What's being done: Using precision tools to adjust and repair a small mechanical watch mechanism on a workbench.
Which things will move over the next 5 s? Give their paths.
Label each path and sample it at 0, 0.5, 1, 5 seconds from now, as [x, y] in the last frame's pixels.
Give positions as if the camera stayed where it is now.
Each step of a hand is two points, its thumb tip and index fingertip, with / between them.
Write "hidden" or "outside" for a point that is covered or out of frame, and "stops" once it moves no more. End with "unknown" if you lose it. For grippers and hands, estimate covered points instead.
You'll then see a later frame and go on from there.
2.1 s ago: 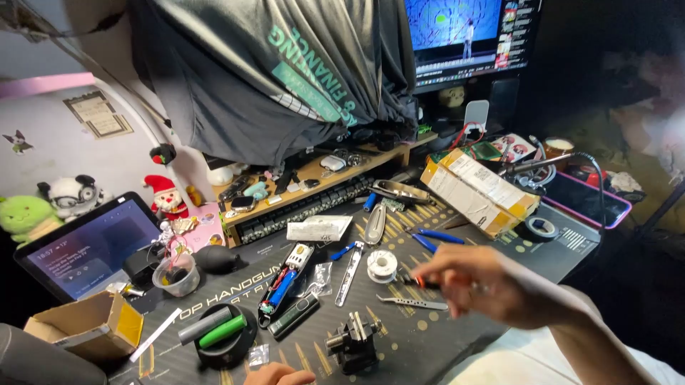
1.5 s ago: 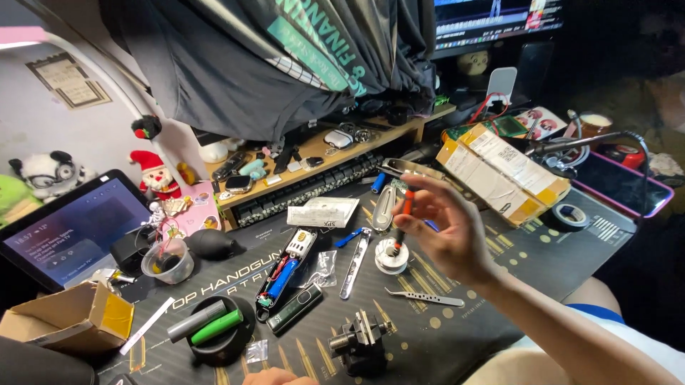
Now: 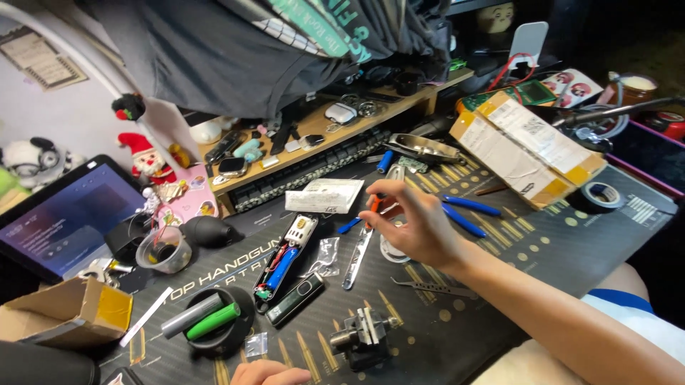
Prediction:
orange and black precision screwdriver: [372, 210] [383, 208] [339, 320] outside
left hand: [317, 383]/[312, 376] [307, 379]/[308, 368] outside/[320, 374] outside
right hand: [363, 219]/[371, 194] [373, 213]/[391, 179] [334, 328]/[349, 273] outside/[370, 342]

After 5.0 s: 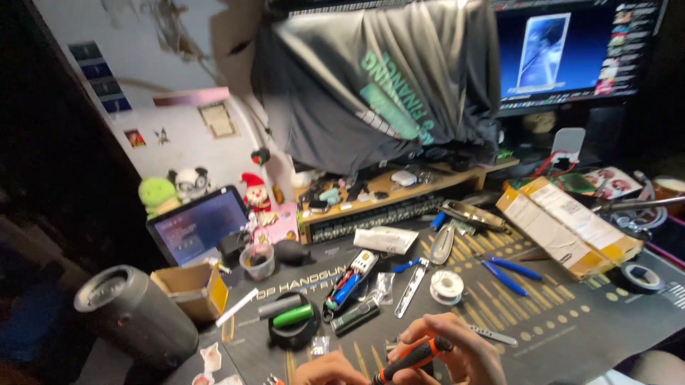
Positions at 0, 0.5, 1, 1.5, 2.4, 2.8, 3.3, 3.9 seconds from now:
orange and black precision screwdriver: [412, 358] [413, 346] [399, 359] [383, 367] [372, 366] stops
left hand: [357, 380]/outside outside/[372, 371] outside outside outside stops
right hand: [399, 373]/[424, 312] [409, 367]/[439, 320] [392, 378]/[414, 346] outside/[393, 360] [374, 375]/[375, 354] [374, 374]/[375, 352] [374, 373]/[373, 354] [376, 374]/[370, 348]

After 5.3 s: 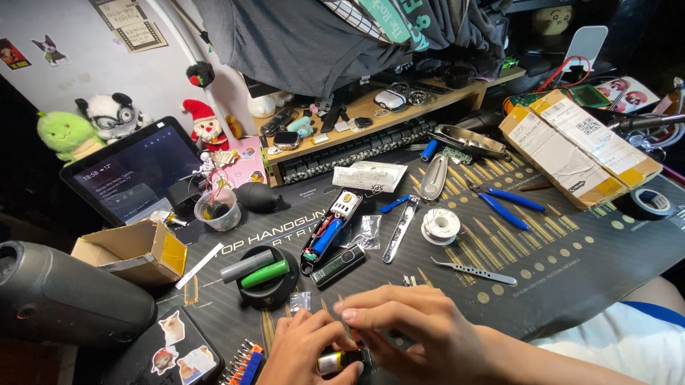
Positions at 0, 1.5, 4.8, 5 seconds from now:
orange and black precision screwdriver: [354, 334] [360, 339] [371, 337] [372, 342]
small black and gold hair trimmer: [335, 363] [334, 359] hidden [334, 349]
left hand: [360, 367]/[348, 354] [360, 365]/[351, 351] [349, 328]/[338, 335] [360, 354]/[349, 341]
right hand: [360, 337]/[349, 321] [368, 337]/[356, 320] [375, 349]/[350, 320] [375, 341]/[353, 320]

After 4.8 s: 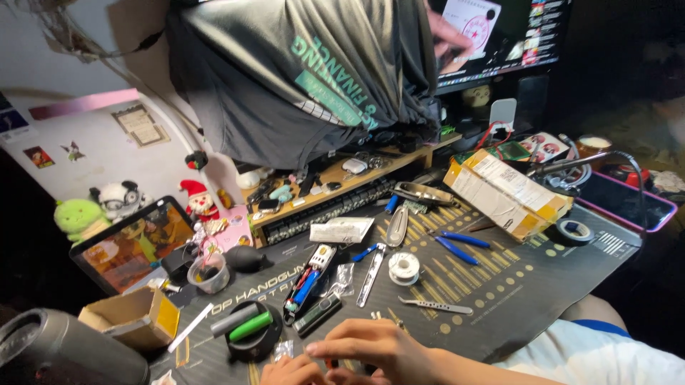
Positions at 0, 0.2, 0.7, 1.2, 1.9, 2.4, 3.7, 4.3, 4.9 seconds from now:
left hand: [332, 381]/outside outside stops

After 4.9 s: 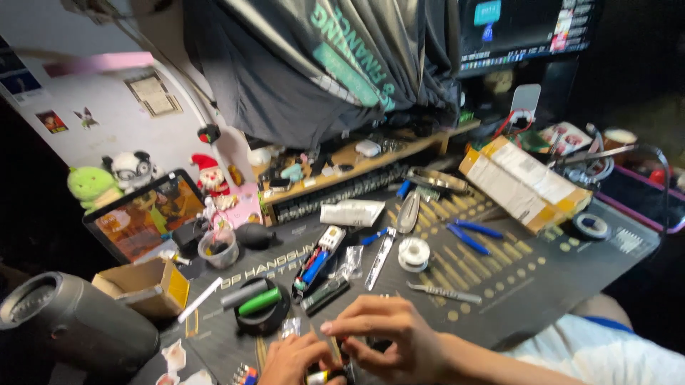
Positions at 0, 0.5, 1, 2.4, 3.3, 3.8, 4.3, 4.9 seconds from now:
right hand: [347, 345]/[326, 330] [342, 343]/[324, 328] [340, 348]/[324, 332] [345, 362]/[322, 340] [344, 363]/[323, 336] [341, 362]/[321, 336] [344, 353]/[323, 333] [345, 361]/[323, 336]

